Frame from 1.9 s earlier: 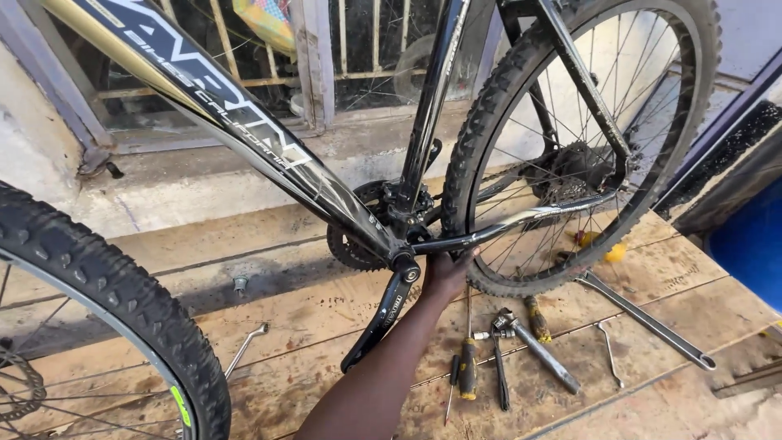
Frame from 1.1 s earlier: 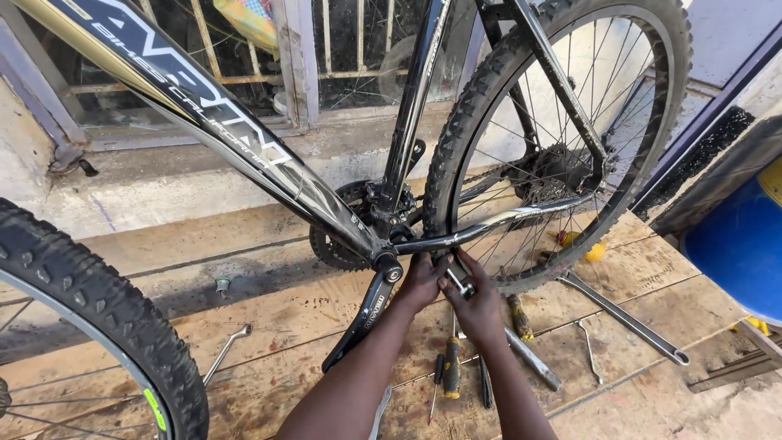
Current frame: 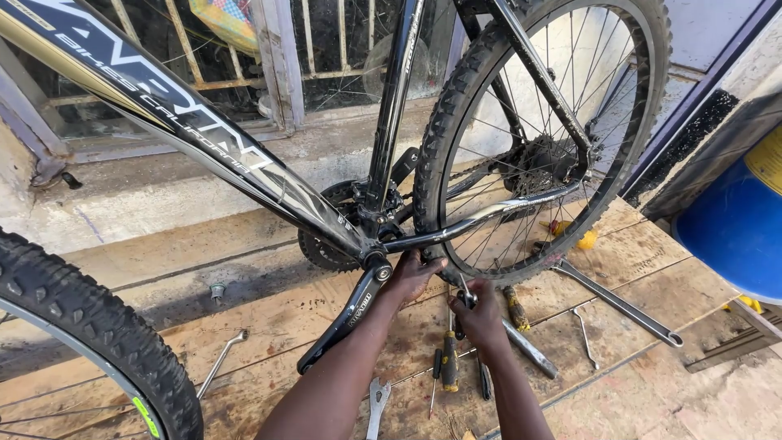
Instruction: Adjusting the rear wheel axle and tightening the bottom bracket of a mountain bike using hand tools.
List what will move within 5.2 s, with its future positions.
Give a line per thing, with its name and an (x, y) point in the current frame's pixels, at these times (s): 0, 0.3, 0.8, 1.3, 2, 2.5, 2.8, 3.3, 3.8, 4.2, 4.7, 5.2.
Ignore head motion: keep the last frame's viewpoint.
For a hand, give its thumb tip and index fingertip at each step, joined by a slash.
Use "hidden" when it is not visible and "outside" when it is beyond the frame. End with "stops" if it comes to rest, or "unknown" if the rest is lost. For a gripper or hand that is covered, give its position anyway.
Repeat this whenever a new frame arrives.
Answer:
folding hex key multi-tool: (466, 299) (468, 299) (466, 279) (457, 282) (442, 307) (412, 343) stops
flat wrench with blue handle: (376, 409) (376, 409) (376, 409) (376, 409) (376, 409) (376, 409) (376, 409) outside (367, 439) (360, 434) (432, 373) (507, 342)
left hand: (429, 267)/(426, 264) (429, 265)/(426, 262) (431, 267)/(422, 255) (432, 269)/(425, 260) (445, 257)/(413, 247) (441, 279)/(431, 255) (441, 287)/(436, 275) (391, 404)/(381, 370) (396, 409)/(379, 374) (360, 388)/(372, 379) (409, 313)/(414, 309) (440, 278)/(429, 277)
right hand: (452, 298)/(467, 289) (454, 292)/(459, 288) (458, 270)/(460, 265) (449, 277)/(451, 272) (428, 309)/(445, 299) (478, 349)/(492, 357) (481, 359)/(490, 360) (431, 357)/(435, 363) (404, 406)/(407, 400) (395, 421)/(398, 411) (459, 407)/(427, 326) (487, 317)/(473, 322)

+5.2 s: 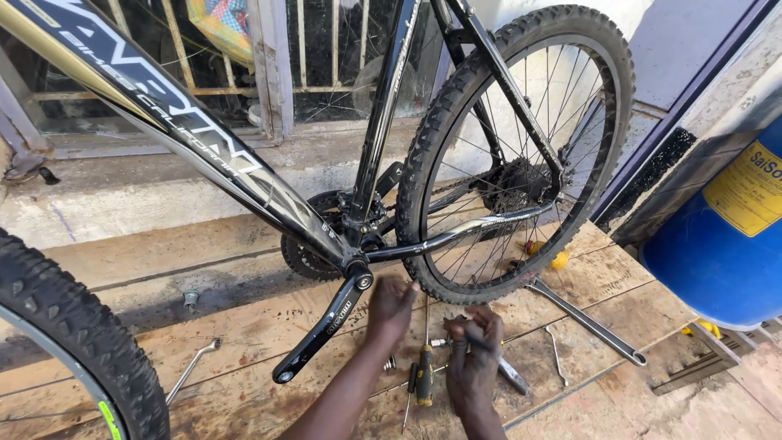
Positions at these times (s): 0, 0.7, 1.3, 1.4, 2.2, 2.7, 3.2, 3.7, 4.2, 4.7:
flat wrench with blue handle: (470, 336) (422, 274) (428, 307) (426, 314) (390, 320) (387, 323) (384, 326) (382, 328) (383, 327) (392, 317)
black bicycle crank arm: (325, 326) (325, 326) (325, 326) (325, 326) (356, 285) (360, 296) (365, 299) (365, 300) (361, 317) (361, 317)
left hand: (416, 287)/(405, 286) (418, 265)/(392, 254) (426, 267)/(415, 257) (425, 276)/(414, 257) (367, 275)/(362, 293) (364, 284)/(374, 289) (368, 286)/(389, 300) (376, 294)/(383, 306) (335, 400)/(335, 402) (331, 398)/(334, 400)
right hand: (459, 324)/(445, 330) (434, 304)/(433, 280) (430, 334)/(428, 330) (432, 343)/(430, 339) (376, 241)/(382, 224) (385, 308)/(361, 318) (375, 319)/(361, 329) (414, 320)/(400, 324) (453, 363)/(450, 365) (409, 344)/(416, 329)

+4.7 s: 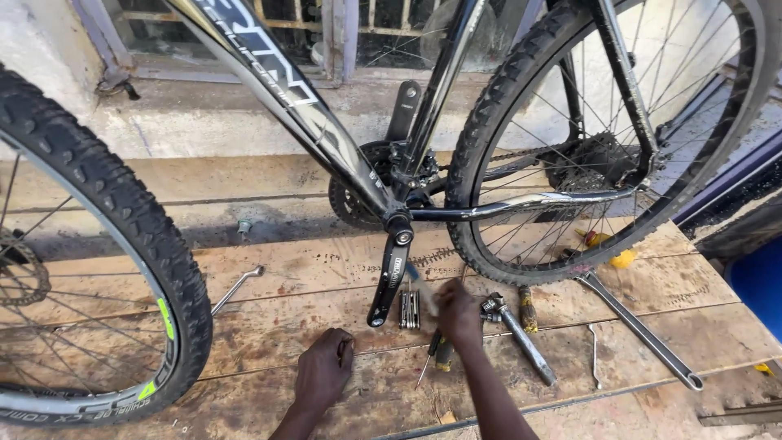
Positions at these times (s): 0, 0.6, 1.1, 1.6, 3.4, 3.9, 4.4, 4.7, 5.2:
folding hex key multi-tool: (409, 310) (403, 306) (396, 387) (427, 383) hidden hidden (444, 374) (432, 314) (415, 279)
flat wrench with blue handle: (419, 281) (459, 310) stops
left hand: (349, 343)/(350, 346) (349, 342)/(349, 348) (385, 361)/(377, 377) (401, 245)/(396, 242) (405, 238)/(419, 254) (408, 238)/(418, 256) (387, 282)/(396, 297) stops
right hand: (433, 311)/(442, 298) (403, 326)/(407, 301) (394, 380)/(389, 381) (438, 364)/(421, 360) unknown

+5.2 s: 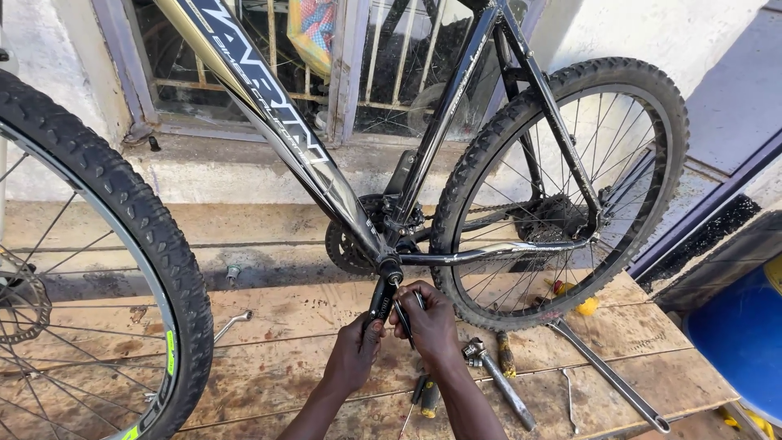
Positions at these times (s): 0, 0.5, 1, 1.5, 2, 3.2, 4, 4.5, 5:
folding hex key multi-tool: (406, 315) (399, 320) (412, 341) (428, 379) (418, 384) (427, 326) (428, 283) (424, 284) (435, 306)
black bicycle crank arm: (380, 306) (377, 305) (382, 306) (376, 348) stops
left hand: (379, 323)/(384, 339) (377, 323)/(381, 339) (380, 322)/(384, 328) (398, 351)/(405, 327) (421, 355)/(414, 355) (369, 302)/(364, 280) (429, 288)/(432, 253) (402, 263)/(408, 272) (414, 266)/(410, 272)
right hand: (400, 295)/(395, 300) (397, 295)/(391, 301) (438, 310)/(407, 322) (426, 337)/(405, 344) (461, 343)/(394, 338) (417, 326)/(427, 306) (451, 260)/(434, 256) (416, 268)/(409, 270) (431, 278)/(422, 271)

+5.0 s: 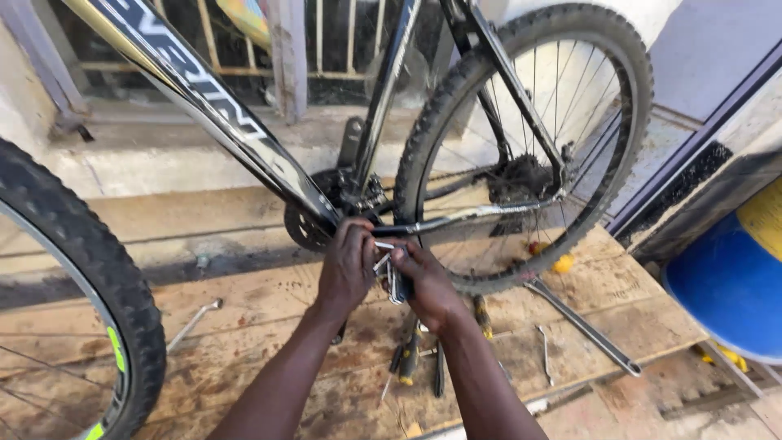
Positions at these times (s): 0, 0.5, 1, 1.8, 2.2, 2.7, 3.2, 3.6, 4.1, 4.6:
folding hex key multi-tool: (397, 276) (413, 269) (392, 194) (384, 193) (383, 190) (375, 175) (374, 177) (376, 194) (383, 193) (384, 194)
left hand: (371, 237)/(369, 244) (370, 235)/(381, 237) (372, 238)/(379, 241) (367, 240)/(371, 226) (365, 237)/(369, 228) stops
right hand: (391, 248)/(383, 242) (414, 237)/(407, 240) (378, 194)/(384, 187) (373, 191)/(374, 185) (370, 189)/(369, 189) (358, 180)/(367, 187) (356, 184)/(375, 183) (359, 196)/(361, 198) (369, 188)/(365, 192) (370, 192)/(372, 195)

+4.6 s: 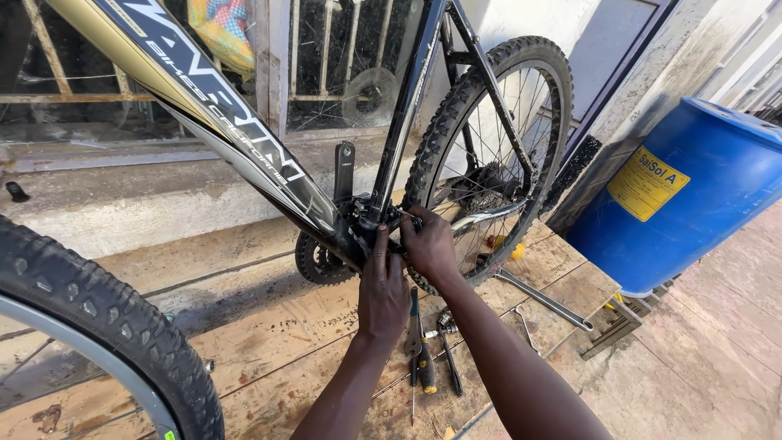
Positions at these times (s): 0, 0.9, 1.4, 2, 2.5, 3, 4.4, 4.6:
folding hex key multi-tool: (413, 224) (419, 226) (421, 221) (427, 222) (426, 223) (429, 223) (452, 227) (447, 317)
left hand: (402, 269)/(401, 263) (406, 252)/(402, 246) (403, 243)/(397, 229) (401, 221)/(367, 178) (395, 230)/(372, 184) (400, 225)/(374, 182) (409, 219)/(374, 180) (406, 218)/(374, 181)
right hand: (402, 225)/(398, 226) (409, 220)/(405, 228) (417, 207)/(409, 220) (412, 208)/(408, 217) (420, 206)/(414, 216) (423, 204)/(417, 217) (449, 215)/(434, 219) (455, 281)/(442, 286)

